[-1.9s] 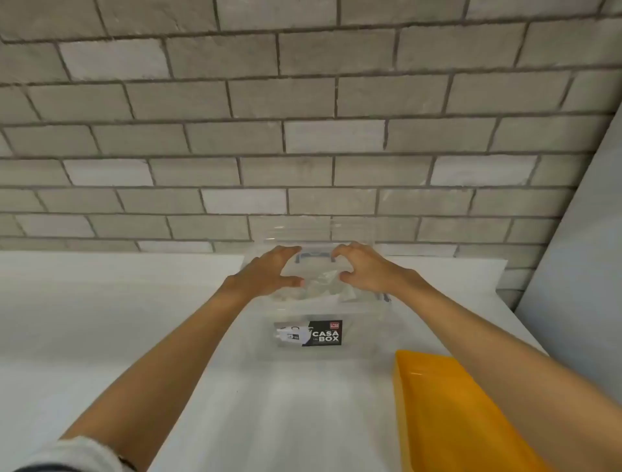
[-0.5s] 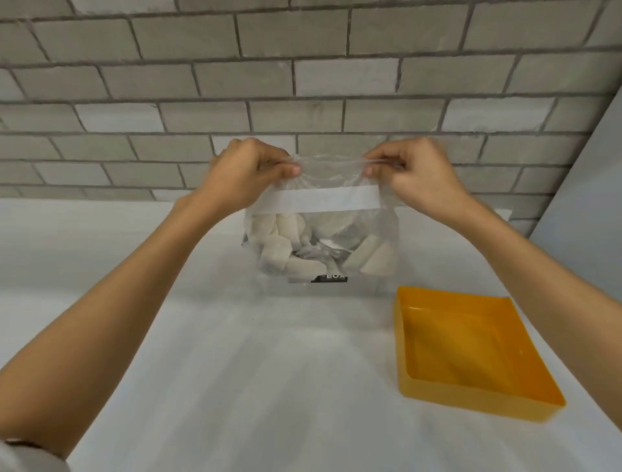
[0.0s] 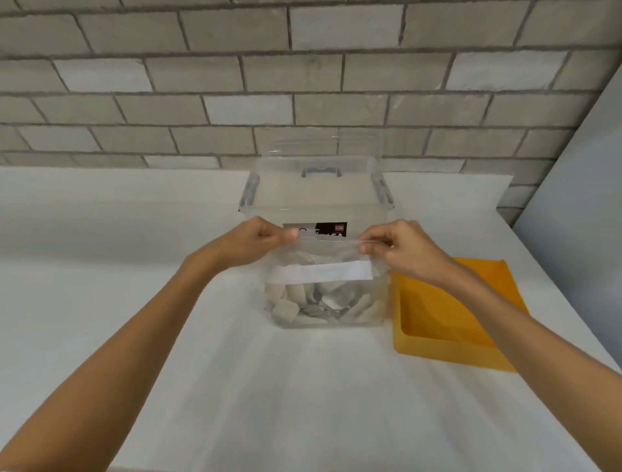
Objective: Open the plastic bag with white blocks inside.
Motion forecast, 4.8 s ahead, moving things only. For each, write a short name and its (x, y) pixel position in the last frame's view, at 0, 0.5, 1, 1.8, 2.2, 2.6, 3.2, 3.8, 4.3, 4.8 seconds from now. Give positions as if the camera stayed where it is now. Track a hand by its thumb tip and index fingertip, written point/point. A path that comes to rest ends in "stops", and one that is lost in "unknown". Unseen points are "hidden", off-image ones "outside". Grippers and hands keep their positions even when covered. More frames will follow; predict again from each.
clear plastic zip bag of white blocks: (325, 284) (324, 283) (325, 278) (334, 275) (328, 274) (335, 274) (320, 272) (319, 312) (318, 300) (312, 312)
left hand: (304, 231)/(294, 251) (290, 230)/(288, 227) (323, 219)/(318, 211) (332, 250)/(327, 249) (302, 214)/(267, 185) (289, 241)/(314, 225) (280, 284)/(275, 205) (290, 295)/(291, 277) (273, 305)/(280, 253) (272, 326)/(281, 289)
right hand: (359, 246)/(354, 246) (344, 222)/(339, 212) (326, 203)/(326, 220) (358, 197)/(350, 202) (328, 212)/(326, 206) (332, 193)/(336, 188) (385, 287)/(346, 230) (350, 298)/(348, 277) (360, 295)/(346, 273) (356, 291)/(352, 282)

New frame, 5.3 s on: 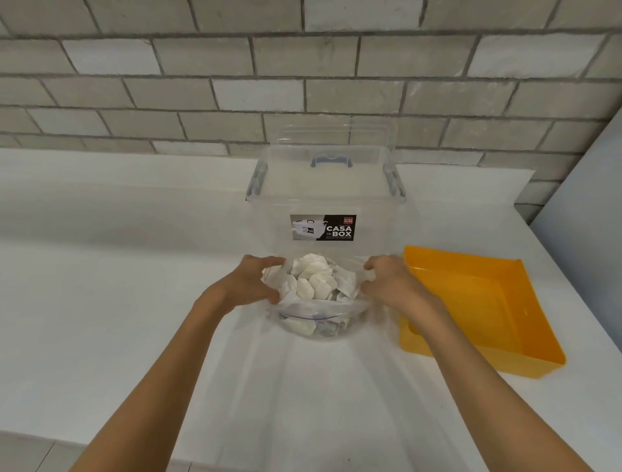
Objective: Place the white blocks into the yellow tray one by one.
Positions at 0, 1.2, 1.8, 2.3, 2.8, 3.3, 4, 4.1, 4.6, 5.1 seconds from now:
white block: hidden hidden (341, 276) (356, 293) (353, 297) (371, 281) (421, 263) (418, 261) stops
white block: hidden (321, 267) (321, 253) (320, 256) (322, 256) (339, 251) (396, 231) (394, 229) (392, 231) (401, 232)
white block: hidden (322, 270) (319, 253) (314, 255) (316, 256) (330, 252) (367, 241) (367, 240) (365, 246) (376, 248)
left hand: (282, 302)/(291, 262) (342, 285)/(329, 252) (321, 250)/(324, 247) (314, 253)/(315, 249) (317, 254)/(319, 250) (332, 248)/(334, 244) (368, 240)/(373, 236) (367, 239)/(370, 236) (366, 246)/(370, 242) (378, 247)/(381, 243)
right hand: (362, 281)/(367, 266) (323, 261)/(328, 256) (341, 255)/(326, 237) (372, 281)/(342, 279) (367, 274)/(361, 276) (377, 272)/(375, 272) (431, 257)/(423, 252) (428, 256)/(423, 252) (431, 249)/(424, 252) (431, 250)/(431, 251)

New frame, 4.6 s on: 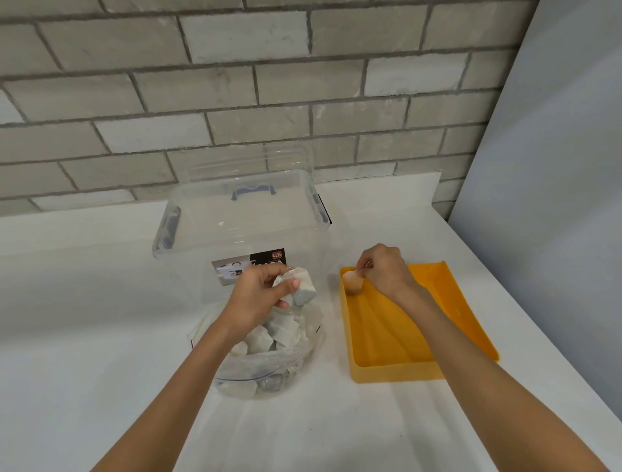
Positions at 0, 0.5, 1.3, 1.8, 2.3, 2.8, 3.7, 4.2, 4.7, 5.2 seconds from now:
white block: (300, 286) (311, 284) (366, 284) (353, 286) (352, 285) (348, 285) (348, 285) (348, 285) hidden hidden
white block: (294, 284) (306, 284) (314, 276) (315, 281) (323, 286) (351, 271) (351, 288) (346, 291) stops
left hand: (297, 282)/(301, 276) (310, 280)/(312, 275) (318, 279)/(317, 262) (322, 273)/(324, 272) (329, 282)/(328, 272) (350, 263)/(352, 252) (352, 307)/(342, 279) (343, 292)/(336, 274) (250, 298)/(252, 289) (288, 343)/(288, 298)
right hand: (365, 267)/(359, 271) (364, 268)/(365, 268) (368, 269)/(367, 271) (359, 277)/(357, 274) (364, 280)/(365, 278) (360, 268)/(358, 271) (358, 290)/(360, 290) (367, 274)/(363, 273) (284, 310)/(280, 302) (288, 311)/(289, 292)

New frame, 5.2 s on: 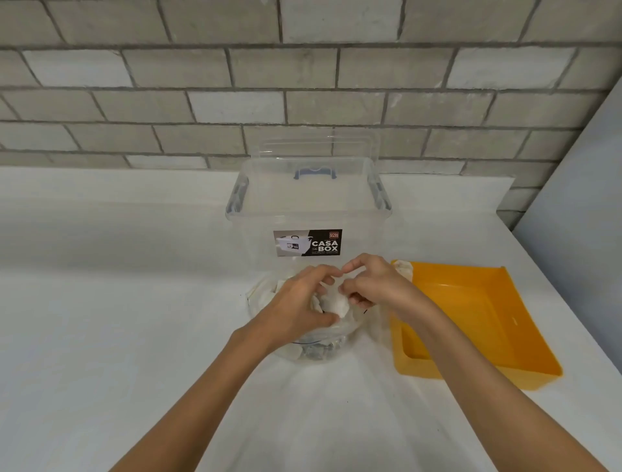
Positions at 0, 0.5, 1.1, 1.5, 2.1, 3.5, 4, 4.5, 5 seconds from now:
white block: hidden hidden (330, 303) (327, 302) (378, 250) (408, 286) (408, 286) hidden hidden
white block: (335, 304) (320, 262) (314, 261) (307, 263) (337, 241) (405, 263) (419, 290) (408, 292) (408, 289)
left hand: (338, 317)/(344, 275) (317, 248)/(318, 245) (315, 248)/(314, 246) (306, 251)/(307, 248) (333, 230)/(335, 228) (399, 252)/(403, 250) (407, 252)/(410, 248) (394, 256)/(398, 254) (377, 256)/(383, 252)
right hand: (340, 288)/(343, 271) (332, 267)/(327, 260) (332, 286)/(323, 285) (322, 295)/(320, 276) (389, 247)/(384, 249) (433, 273)/(421, 265) (425, 289)/(426, 293) (409, 293)/(414, 292) (418, 268)/(416, 271)

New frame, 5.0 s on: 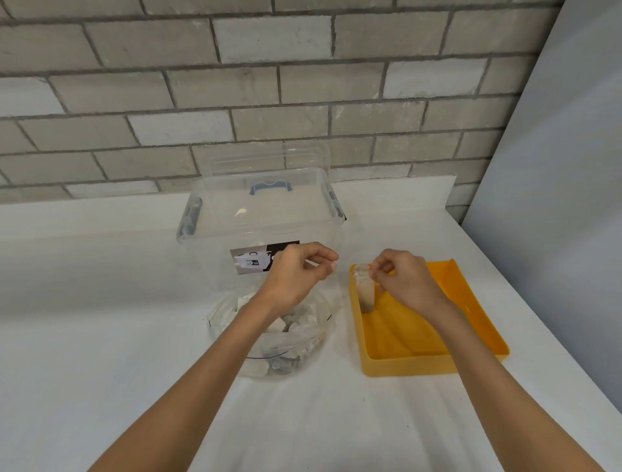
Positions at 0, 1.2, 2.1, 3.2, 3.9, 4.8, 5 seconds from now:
white block: hidden hidden hidden (363, 262) (366, 303) stops
white block: hidden (253, 280) (250, 272) (319, 265) (338, 275) (369, 272) (372, 281)
left hand: (333, 264)/(338, 259) (251, 274)/(260, 273) (256, 261)/(253, 255) (324, 254)/(324, 251) (344, 263)/(346, 259) (372, 260)/(374, 258) (376, 259)/(375, 253)
right hand: (375, 270)/(373, 274) (284, 276)/(281, 281) (273, 286)/(269, 286) (361, 247)/(360, 244) (378, 296)/(372, 292) (372, 274)/(369, 271) (379, 277)/(378, 282)

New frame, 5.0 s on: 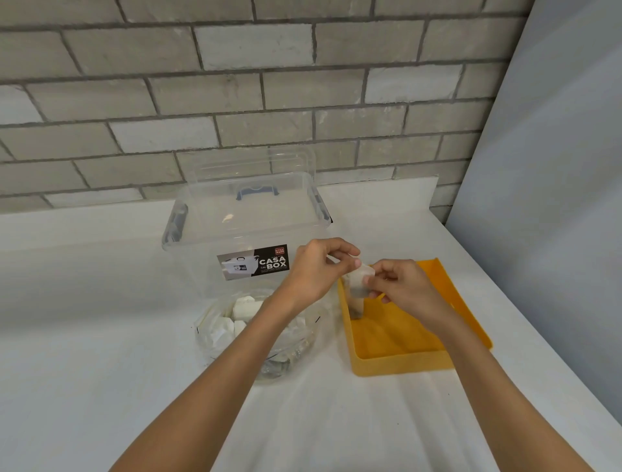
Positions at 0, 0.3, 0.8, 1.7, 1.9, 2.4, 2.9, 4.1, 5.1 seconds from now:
white block: (359, 281) (359, 305) (356, 309) (351, 305) (351, 305) (351, 305) (351, 305) (351, 305) hidden
white block: hidden hidden hidden hidden hidden hidden hidden (300, 286) (357, 312)
white block: hidden hidden hidden (257, 309) (256, 308) (263, 289) (260, 281) (265, 282) (313, 283)
left hand: (361, 259)/(361, 253) (344, 264)/(345, 261) (338, 270)/(340, 268) (247, 298)/(258, 295) (242, 308)/(255, 301) (281, 298)/(261, 271) (254, 270)/(258, 265) (267, 265)/(269, 263) (315, 269)/(318, 268)
right hand: (365, 278)/(364, 282) (365, 303)/(364, 305) (357, 305)/(361, 300) (285, 299)/(275, 303) (264, 310)/(267, 311) (263, 274)/(265, 280) (265, 282)/(265, 274) (301, 272)/(292, 270) (367, 298)/(363, 298)

